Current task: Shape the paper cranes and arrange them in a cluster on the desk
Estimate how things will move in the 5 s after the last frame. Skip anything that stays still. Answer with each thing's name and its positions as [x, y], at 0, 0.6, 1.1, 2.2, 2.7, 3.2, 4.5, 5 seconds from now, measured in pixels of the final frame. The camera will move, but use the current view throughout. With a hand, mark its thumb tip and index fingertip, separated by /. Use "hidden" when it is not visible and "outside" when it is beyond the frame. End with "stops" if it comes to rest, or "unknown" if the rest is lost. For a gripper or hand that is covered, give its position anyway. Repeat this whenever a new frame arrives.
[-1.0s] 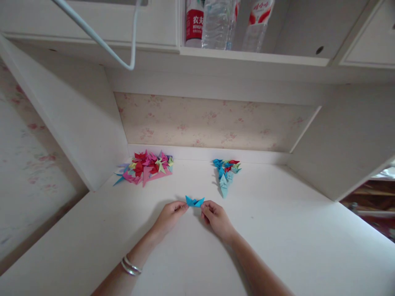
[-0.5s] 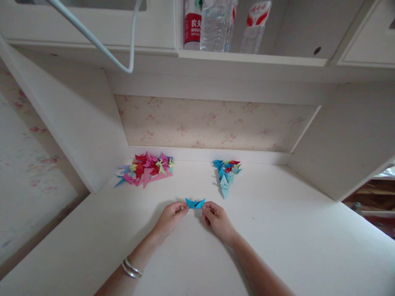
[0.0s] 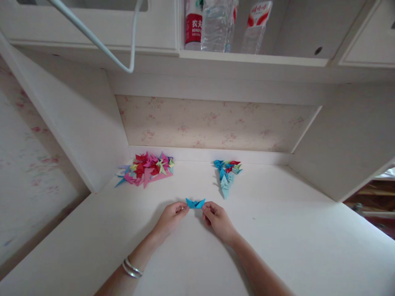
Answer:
blue paper crane: [196, 204] [195, 204] [196, 204] hidden hidden [244, 163] stops

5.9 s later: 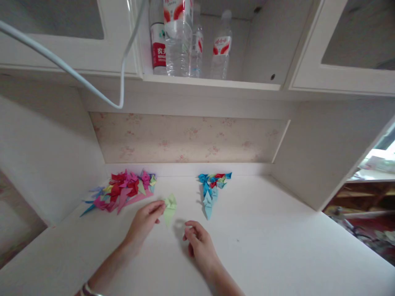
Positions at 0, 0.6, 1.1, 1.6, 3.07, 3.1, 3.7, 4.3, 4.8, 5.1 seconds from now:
light green paper crane: [170, 207] [183, 232] [183, 233] [183, 233] [185, 230] [185, 230] [183, 231] [190, 214] [223, 204] [221, 206]
left hand: [165, 205]/[166, 202] [176, 229]/[179, 227] [175, 229]/[180, 227] [175, 229]/[180, 226] [178, 233]/[180, 233] [178, 233]/[180, 234] [176, 229]/[178, 229] [186, 213]/[188, 212] [220, 199]/[220, 200] [218, 201]/[219, 204]
right hand: [187, 226]/[183, 226] [185, 231]/[180, 225] [185, 231]/[181, 227] [185, 231]/[181, 227] [190, 228]/[185, 225] [190, 228]/[185, 225] [188, 229]/[183, 226] [202, 221]/[193, 225] [177, 268]/[179, 273] [178, 272]/[181, 275]

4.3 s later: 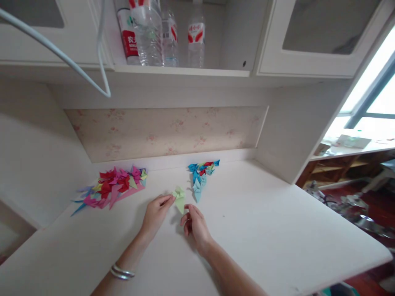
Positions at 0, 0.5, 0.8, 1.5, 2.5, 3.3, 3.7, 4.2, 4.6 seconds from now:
light green paper crane: [179, 199] [211, 188] [210, 190] [209, 190] [207, 190] [206, 193] stops
left hand: [175, 198]/[177, 198] [207, 184]/[207, 184] [206, 186]/[207, 188] [192, 186]/[194, 182] [192, 190]/[194, 188] [192, 190]/[195, 190] [192, 190]/[195, 190] [181, 196]/[186, 195] [144, 212]/[148, 210]
right hand: [190, 204]/[182, 208] [170, 245]/[172, 250] [171, 248]/[174, 251] [167, 244]/[172, 249] [214, 187]/[211, 188] [211, 190]/[208, 190] [209, 190]/[207, 190] [218, 197]/[217, 195] [172, 231]/[172, 234]

